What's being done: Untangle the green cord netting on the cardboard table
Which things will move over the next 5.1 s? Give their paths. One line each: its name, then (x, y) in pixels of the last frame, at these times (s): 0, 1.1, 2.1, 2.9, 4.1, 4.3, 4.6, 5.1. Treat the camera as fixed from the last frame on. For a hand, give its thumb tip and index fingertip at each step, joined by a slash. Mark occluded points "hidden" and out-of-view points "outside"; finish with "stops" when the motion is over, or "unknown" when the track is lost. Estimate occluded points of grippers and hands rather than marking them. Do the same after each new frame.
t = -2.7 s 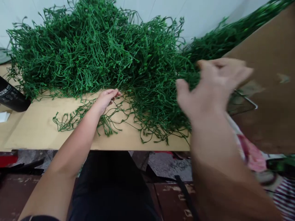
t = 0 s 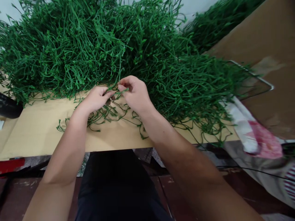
small tangle of green cord netting: (100, 113) (102, 112) (98, 114) (97, 114) (101, 116) (100, 116) (99, 116) (91, 112)
left hand: (115, 91)/(112, 99) (113, 94)/(108, 102) (105, 86)/(108, 92) (105, 87)/(106, 94) (109, 85)/(112, 94) (109, 86)/(111, 94) (109, 87)/(110, 94) (117, 89)/(116, 97)
right hand: (116, 86)/(119, 88) (113, 97)/(115, 101) (163, 71)/(173, 61) (111, 98)/(111, 104) (109, 109)/(112, 111) (112, 104)/(114, 111) (113, 103)/(113, 108) (121, 113)/(121, 122)

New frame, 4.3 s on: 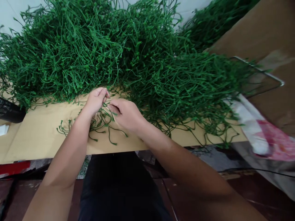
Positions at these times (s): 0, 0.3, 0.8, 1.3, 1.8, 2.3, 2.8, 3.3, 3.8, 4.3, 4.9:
small tangle of green cord netting: (98, 118) (98, 119) (89, 116) (96, 122) (81, 116) (97, 119) (98, 120) (96, 119) (95, 118) (104, 119) (106, 115)
left hand: (107, 89)/(109, 97) (107, 90)/(108, 97) (115, 92)/(114, 100) (109, 90)/(109, 98) (99, 91)/(100, 97) (107, 87)/(108, 93) (108, 86)/(108, 93) (100, 74)/(102, 87) (82, 72)/(92, 83) (93, 84)/(90, 84) (108, 84)/(107, 93)
right hand: (110, 107)/(112, 114) (109, 106)/(110, 111) (118, 116)/(118, 125) (122, 105)/(116, 109) (132, 140)/(130, 153) (136, 88)/(141, 79) (113, 111)/(117, 120) (195, 63)/(205, 49) (106, 110)/(108, 113) (122, 98)/(124, 101) (121, 95)/(126, 94)

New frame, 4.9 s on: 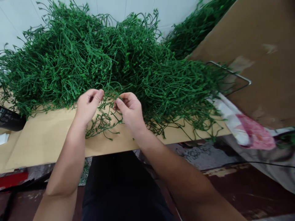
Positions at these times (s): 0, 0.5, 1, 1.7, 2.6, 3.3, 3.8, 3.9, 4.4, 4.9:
small tangle of green cord netting: (103, 118) (104, 120) (101, 123) (73, 123) (71, 125) (71, 124) (62, 128) (65, 128) (69, 124) (68, 124)
left hand: (103, 90)/(103, 98) (108, 99)/(107, 106) (104, 106)/(106, 105) (98, 109)/(100, 110) (103, 106)/(100, 112) (104, 105)/(100, 113) (90, 100)/(88, 109) (95, 100)/(94, 110) (105, 104)/(105, 107) (98, 101)/(101, 108)
right hand: (116, 100)/(120, 98) (119, 104)/(120, 97) (114, 107)/(115, 113) (111, 115)/(117, 121) (125, 98)/(128, 84) (108, 112)/(109, 118) (132, 102)/(126, 115) (152, 71)/(147, 80) (104, 108)/(106, 104) (108, 104)/(109, 112)

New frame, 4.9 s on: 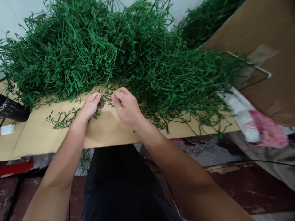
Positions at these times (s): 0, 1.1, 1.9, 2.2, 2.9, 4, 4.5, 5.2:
small tangle of green cord netting: (71, 116) (73, 115) (77, 113) (62, 115) (72, 114) (75, 115) (71, 115) (102, 114)
left hand: (101, 93)/(103, 100) (106, 96)/(108, 99) (109, 97)/(107, 105) (88, 96)/(89, 100) (107, 93)/(105, 97) (101, 98)/(100, 100) (104, 90)/(103, 95) (113, 86)/(116, 82)

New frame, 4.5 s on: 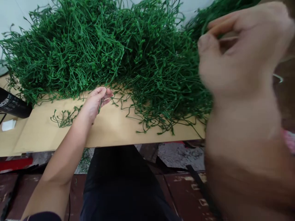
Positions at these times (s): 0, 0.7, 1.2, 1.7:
small tangle of green cord netting: (75, 114) (106, 114) (114, 119) (111, 113)
left hand: (109, 89)/(108, 94) (119, 85)/(123, 81) (117, 107)/(115, 110) (107, 94)/(106, 99)
right hand: (206, 40)/(191, 44) (118, 95)/(120, 102) (123, 80)/(127, 89) (109, 97)/(114, 101)

